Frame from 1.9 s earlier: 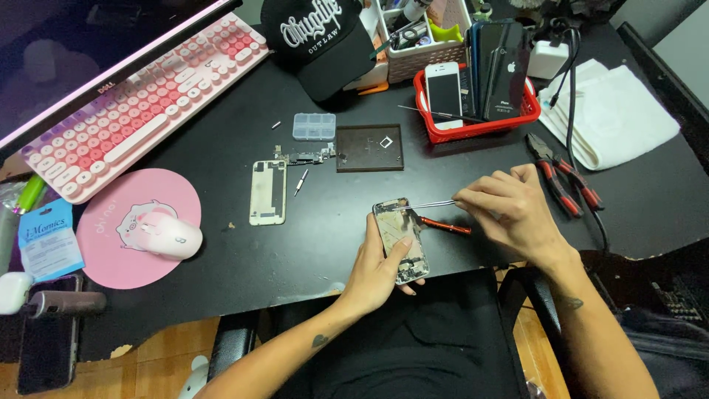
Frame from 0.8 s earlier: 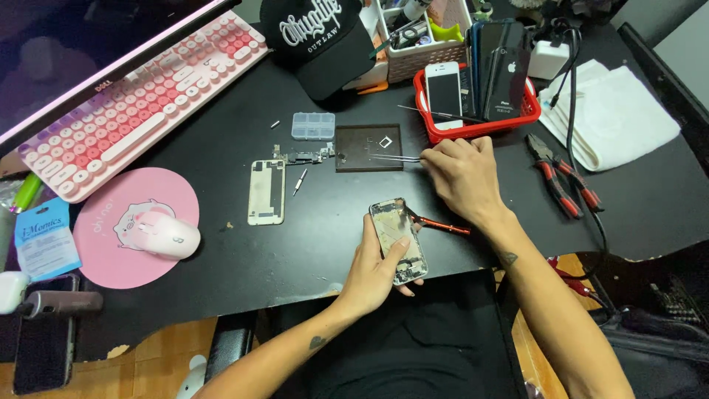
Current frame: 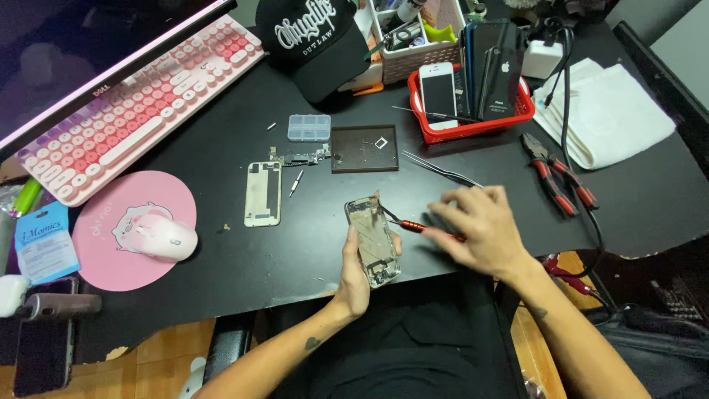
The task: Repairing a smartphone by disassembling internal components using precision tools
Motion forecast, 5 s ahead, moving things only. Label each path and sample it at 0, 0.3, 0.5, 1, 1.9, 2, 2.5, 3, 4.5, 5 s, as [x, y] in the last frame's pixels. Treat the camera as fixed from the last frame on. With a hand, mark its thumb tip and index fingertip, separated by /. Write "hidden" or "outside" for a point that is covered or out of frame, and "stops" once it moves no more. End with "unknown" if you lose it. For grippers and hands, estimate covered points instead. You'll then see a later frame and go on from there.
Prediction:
opened smartphone chassis: [372, 241] [392, 230] [396, 228] [397, 235] stops
red precision screwdriver: [427, 231] [432, 216] [460, 200] [401, 244] [398, 246] [399, 246] [398, 243] [393, 240] [395, 238] [398, 237]
left hand: [345, 219]/[406, 245] [396, 239]/[371, 197] [408, 250]/[379, 210] [414, 260]/[379, 223] [415, 261]/[379, 222] [415, 261]/[379, 224] [415, 263]/[379, 224] [413, 260]/[377, 223] [416, 260]/[378, 223] [408, 263]/[371, 229]
right hand: [425, 230]/[430, 209] [436, 217]/[436, 214] [462, 205]/[459, 199] [410, 246]/[405, 241] [410, 249]/[406, 243] [409, 249]/[406, 243] [409, 242]/[405, 239] [391, 235]/[394, 235] [396, 229]/[391, 216] [388, 238]/[389, 201]

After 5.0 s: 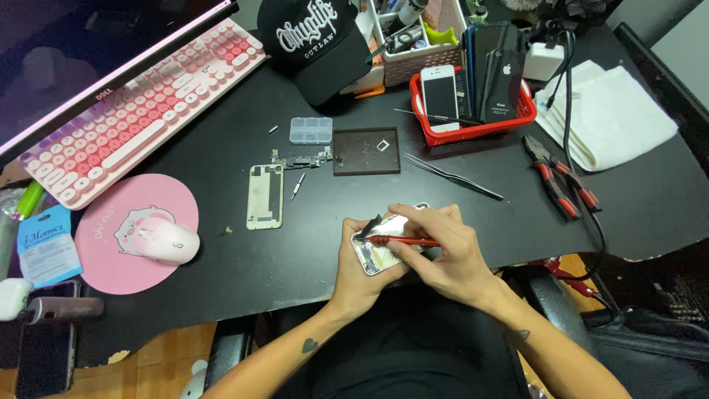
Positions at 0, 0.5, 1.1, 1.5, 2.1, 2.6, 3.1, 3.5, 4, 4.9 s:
right hand: [390, 241]/[391, 204] [388, 245]/[389, 206] [395, 233]/[390, 211] [388, 235]/[387, 208] [386, 246]/[385, 213] [385, 249]/[384, 215] [382, 250]/[383, 220] [389, 240]/[386, 226] stops

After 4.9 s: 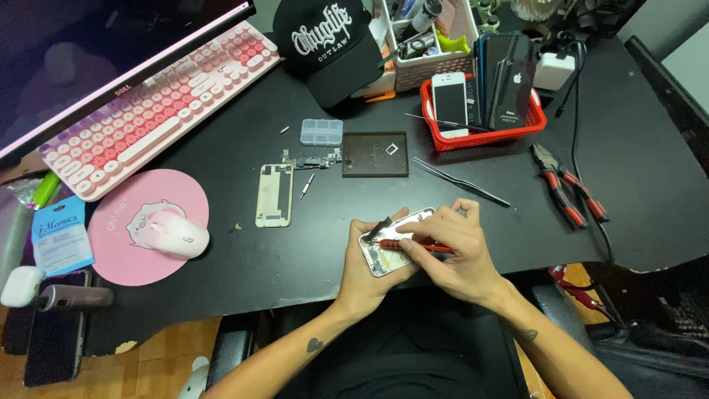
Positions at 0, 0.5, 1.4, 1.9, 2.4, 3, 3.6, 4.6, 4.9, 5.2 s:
red precision screwdriver: [412, 246] [413, 246] [413, 246] [413, 246] [413, 246] [414, 246] [414, 247] [422, 227] [421, 226] [418, 222]
left hand: [419, 266]/[383, 229] [421, 265]/[384, 228] [420, 266]/[384, 229] [421, 267]/[384, 228] [420, 266]/[384, 229] [421, 267]/[384, 229] [421, 267]/[384, 229] [404, 263]/[381, 221] [400, 266]/[375, 210] [399, 267]/[362, 191]
right hand: [400, 241]/[396, 229] [401, 241]/[399, 230] [401, 240]/[399, 229] [400, 241]/[397, 230] [402, 240]/[399, 227] [402, 241]/[401, 227] [401, 241]/[399, 227] [419, 231]/[421, 224] [416, 232]/[414, 218] [420, 233]/[414, 210]

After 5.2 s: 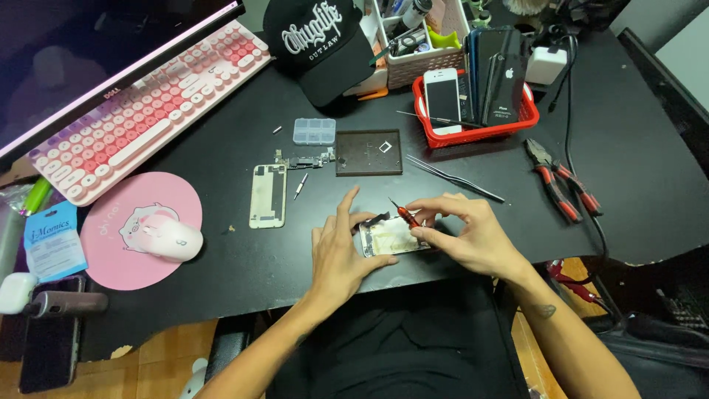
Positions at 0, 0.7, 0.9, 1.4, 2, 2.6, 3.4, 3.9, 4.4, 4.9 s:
metal tweezers: [455, 180] [455, 180] [455, 180] [455, 180] [454, 184] [424, 226] [420, 230] [417, 232] stops
red precision screwdriver: [410, 219] [458, 201] [461, 207] [435, 203] [426, 209] stops
left hand: [394, 265]/[355, 190] [377, 268]/[349, 180] [378, 269]/[353, 183] [376, 268]/[361, 195] [377, 266]/[356, 218] stops
right hand: [413, 230]/[407, 208] [457, 212]/[454, 200] [458, 219]/[449, 211] [440, 210]/[439, 203] [457, 188]/[453, 182] [436, 222]/[437, 227] [432, 228]/[433, 231] [433, 229]/[435, 236] stops

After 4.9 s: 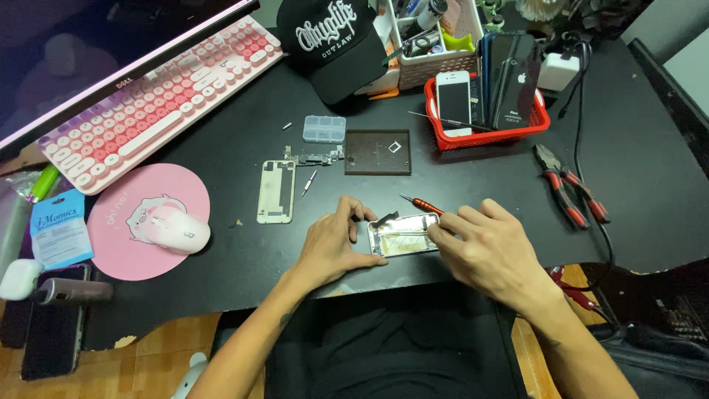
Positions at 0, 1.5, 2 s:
metal tweezers: [427, 232] [431, 178] [432, 175]
left hand: [382, 266]/[360, 219] [384, 263]/[350, 250] [384, 264]/[350, 251]
right hand: [441, 232]/[443, 239] [440, 179]/[439, 183] [441, 177]/[440, 179]

